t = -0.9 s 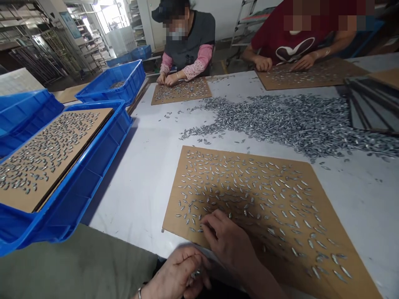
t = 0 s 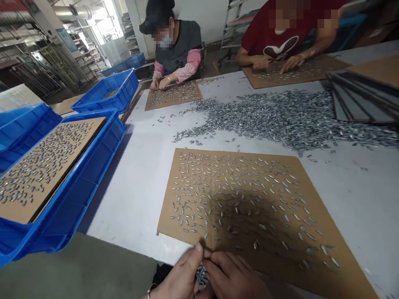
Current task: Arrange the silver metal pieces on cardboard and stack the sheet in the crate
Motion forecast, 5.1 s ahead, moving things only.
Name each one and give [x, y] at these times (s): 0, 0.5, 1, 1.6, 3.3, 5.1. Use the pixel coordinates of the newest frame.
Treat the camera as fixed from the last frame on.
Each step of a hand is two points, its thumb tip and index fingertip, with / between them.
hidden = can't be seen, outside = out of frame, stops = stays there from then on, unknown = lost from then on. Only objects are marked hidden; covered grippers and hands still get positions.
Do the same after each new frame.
handful of silver metal pieces: [202, 277] [208, 278] [204, 280] [203, 279] [208, 283] hidden
left hand: [199, 243]/[212, 263] [207, 247]/[212, 268] [214, 253]/[211, 272] [210, 251]/[214, 271] [213, 258]/[214, 259] [229, 266]/[221, 268]

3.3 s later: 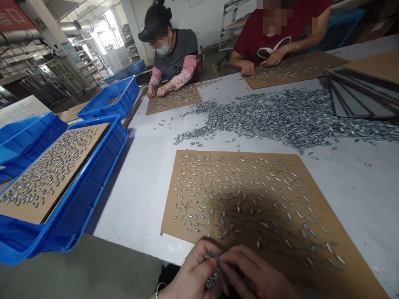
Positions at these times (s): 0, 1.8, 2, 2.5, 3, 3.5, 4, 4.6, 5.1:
handful of silver metal pieces: [211, 281] hidden hidden [220, 279] [219, 277] [220, 278] [228, 279] [250, 291] [230, 282]
left hand: [215, 256]/[217, 258] [230, 264]/[224, 267] [238, 263]/[228, 269] [234, 259]/[233, 277] [234, 257]/[232, 276] [236, 260]/[233, 273] [239, 266]/[238, 273] [264, 266]/[264, 284] [247, 262]/[244, 277]

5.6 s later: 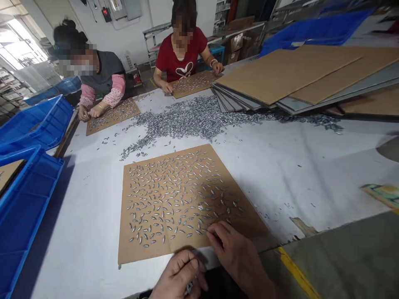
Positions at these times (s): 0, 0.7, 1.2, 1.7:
handful of silver metal pieces: [190, 287] [190, 285] [197, 279] [203, 287]
left hand: [197, 257]/[202, 271] [198, 258]/[203, 271] [203, 267]/[206, 261] [210, 280]/[206, 254]
right hand: [210, 229]/[211, 238] [219, 221]/[217, 226] [205, 258]/[203, 260] [214, 273]/[210, 283]

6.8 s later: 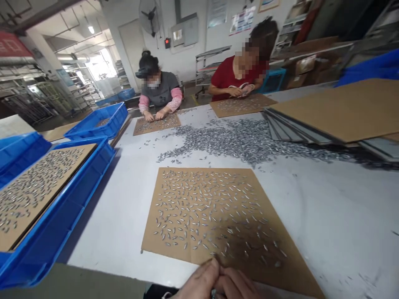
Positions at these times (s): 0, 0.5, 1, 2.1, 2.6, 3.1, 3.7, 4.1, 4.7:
handful of silver metal pieces: [215, 294] [194, 289] hidden hidden hidden hidden [154, 298] hidden hidden
left hand: [214, 257]/[228, 284] [197, 256]/[198, 273] [197, 251]/[199, 268] [193, 243]/[209, 255] [192, 251]/[194, 265] [181, 276]/[183, 296] [162, 269]/[169, 277] [157, 262]/[159, 280] [161, 266]/[163, 271]

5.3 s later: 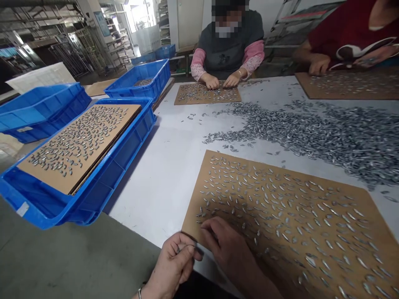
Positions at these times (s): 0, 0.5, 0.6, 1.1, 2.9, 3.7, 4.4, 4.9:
handful of silver metal pieces: [181, 248] [183, 250] [183, 250] [198, 263] [184, 172] [188, 174] [193, 176] [206, 183]
left hand: [194, 242]/[193, 249] [201, 249]/[197, 254] [202, 249]/[198, 255] [219, 266]/[210, 263] [189, 159]/[188, 162] [194, 162]/[191, 163] [202, 167]/[199, 166] [215, 174]/[212, 176]
right hand: [207, 228]/[203, 234] [209, 231]/[206, 237] [211, 232]/[207, 239] [224, 269]/[219, 277] [270, 225]/[265, 233] [253, 157]/[252, 162] [248, 157]/[246, 154] [217, 176]/[217, 181]

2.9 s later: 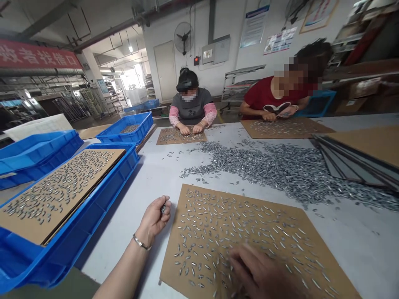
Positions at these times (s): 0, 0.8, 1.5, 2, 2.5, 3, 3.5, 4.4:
handful of silver metal pieces: [163, 209] [169, 210] [172, 212] [181, 219] [174, 215] stops
left hand: [167, 195]/[166, 199] [174, 198]/[172, 199] [180, 203]/[177, 202] [187, 208]/[187, 212] [180, 202]/[178, 206] [181, 203]/[180, 207] [181, 203]/[179, 206] [178, 201]/[181, 202]
right hand: [232, 256]/[233, 268] [223, 190]/[223, 195] [218, 191]/[217, 188] [192, 210]/[192, 216] [209, 190]/[210, 193] [209, 190]/[209, 192] [207, 192]/[207, 194] [181, 215]/[179, 211]

